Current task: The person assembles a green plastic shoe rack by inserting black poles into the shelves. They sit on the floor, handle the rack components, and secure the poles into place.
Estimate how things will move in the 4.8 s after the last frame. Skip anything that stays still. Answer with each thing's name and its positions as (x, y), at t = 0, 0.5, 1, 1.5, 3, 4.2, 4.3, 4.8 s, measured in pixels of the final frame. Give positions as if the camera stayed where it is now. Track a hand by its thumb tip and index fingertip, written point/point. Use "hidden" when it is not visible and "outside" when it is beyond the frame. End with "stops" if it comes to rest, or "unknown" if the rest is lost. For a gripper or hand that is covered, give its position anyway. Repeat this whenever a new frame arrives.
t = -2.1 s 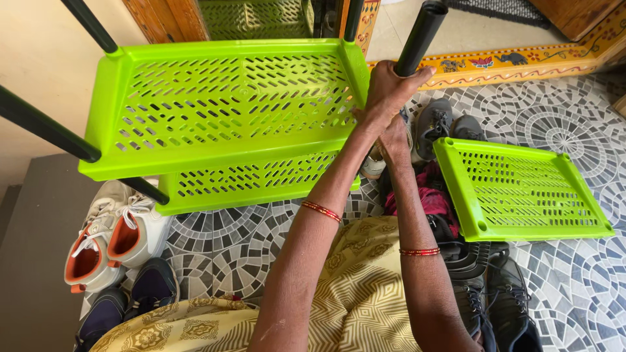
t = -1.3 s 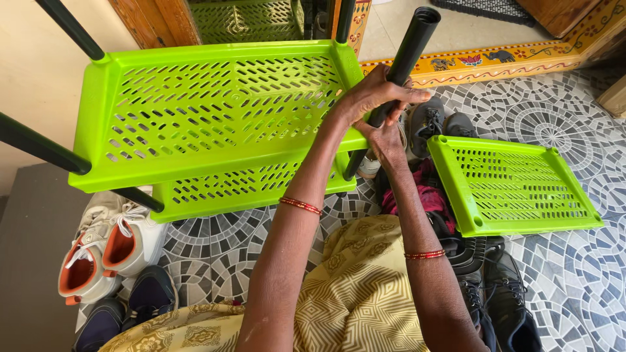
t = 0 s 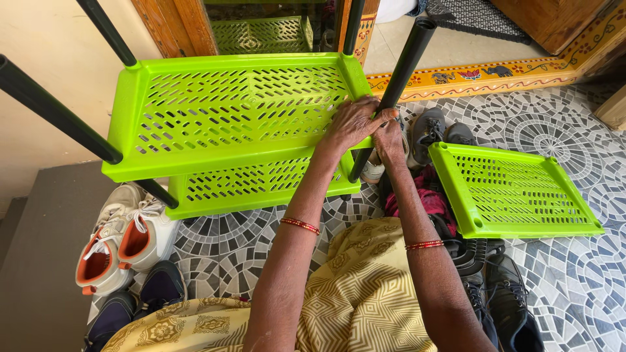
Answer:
black plastic pole: (401, 72) (410, 66) (412, 68) (411, 67) (406, 73) (410, 66) stops
left hand: (395, 116)/(381, 109) (389, 150)/(382, 104) (387, 144)/(382, 99) (392, 145)/(378, 97) (381, 138)/(379, 92) (378, 146)/(378, 102) (385, 148)/(378, 101) (383, 139)/(370, 89)
right hand: (371, 120)/(377, 119) (392, 118)/(398, 108) (387, 64)/(388, 89) (380, 81)/(393, 92) (386, 70)/(384, 91) (381, 75)/(386, 90) (380, 77)/(386, 90) (384, 73)/(385, 90)

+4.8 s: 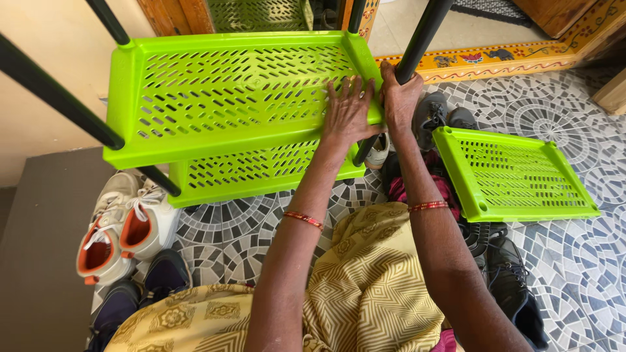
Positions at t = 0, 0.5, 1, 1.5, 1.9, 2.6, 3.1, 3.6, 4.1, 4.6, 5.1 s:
black plastic pole: (414, 53) (402, 76) (415, 59) (406, 57) (409, 59) (408, 61) (415, 58) (411, 63) (412, 58) (407, 67) (404, 61)
left hand: (382, 132)/(369, 80) (264, 159)/(257, 120) (333, 143)/(306, 107) (384, 141)/(376, 92) (386, 141)/(375, 92) (390, 135)/(381, 90) (389, 137)/(377, 91) (385, 136)/(380, 90) (384, 140)/(375, 89) (375, 136)/(370, 91) (401, 83)/(385, 62)
right hand: (383, 64)/(385, 82) (384, 70)/(396, 77) (385, 72)/(393, 84) (376, 75)/(379, 86) (381, 60)/(387, 80) (382, 61)/(386, 81) (386, 58)/(396, 75) (390, 54)/(390, 74) (383, 61)/(394, 77) (379, 85)/(390, 92) (368, 104)/(378, 103)

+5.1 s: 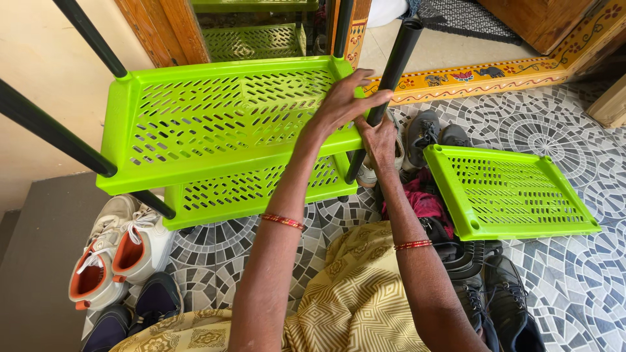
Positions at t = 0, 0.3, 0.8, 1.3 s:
left hand: (388, 97)/(373, 75) (415, 88)/(396, 101) (416, 80)/(402, 97) (426, 69)/(406, 80)
right hand: (358, 116)/(368, 115) (356, 120)/(375, 110) (356, 122)/(376, 113) (355, 138)/(372, 113)

